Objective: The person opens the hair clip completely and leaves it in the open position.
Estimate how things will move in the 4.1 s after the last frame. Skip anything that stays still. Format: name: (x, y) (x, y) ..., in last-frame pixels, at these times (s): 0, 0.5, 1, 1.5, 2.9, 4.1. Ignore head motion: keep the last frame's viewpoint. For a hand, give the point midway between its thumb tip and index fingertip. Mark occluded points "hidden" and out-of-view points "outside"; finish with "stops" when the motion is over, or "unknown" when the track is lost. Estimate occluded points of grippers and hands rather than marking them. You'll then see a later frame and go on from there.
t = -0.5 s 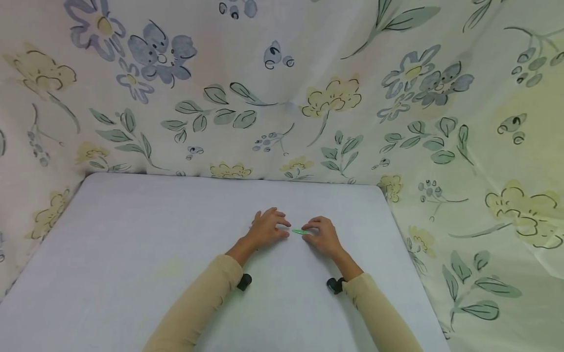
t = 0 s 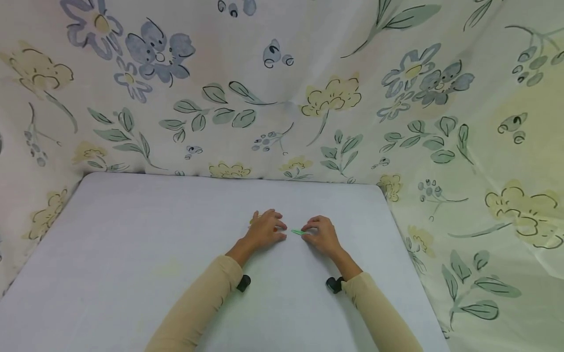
green hair clip: (299, 232) (296, 232) (290, 231) (290, 226) (289, 223) (288, 222)
left hand: (286, 234) (288, 232) (284, 230) (283, 227) (280, 223) (279, 222)
right hand: (302, 235) (302, 236) (295, 233) (295, 226) stops

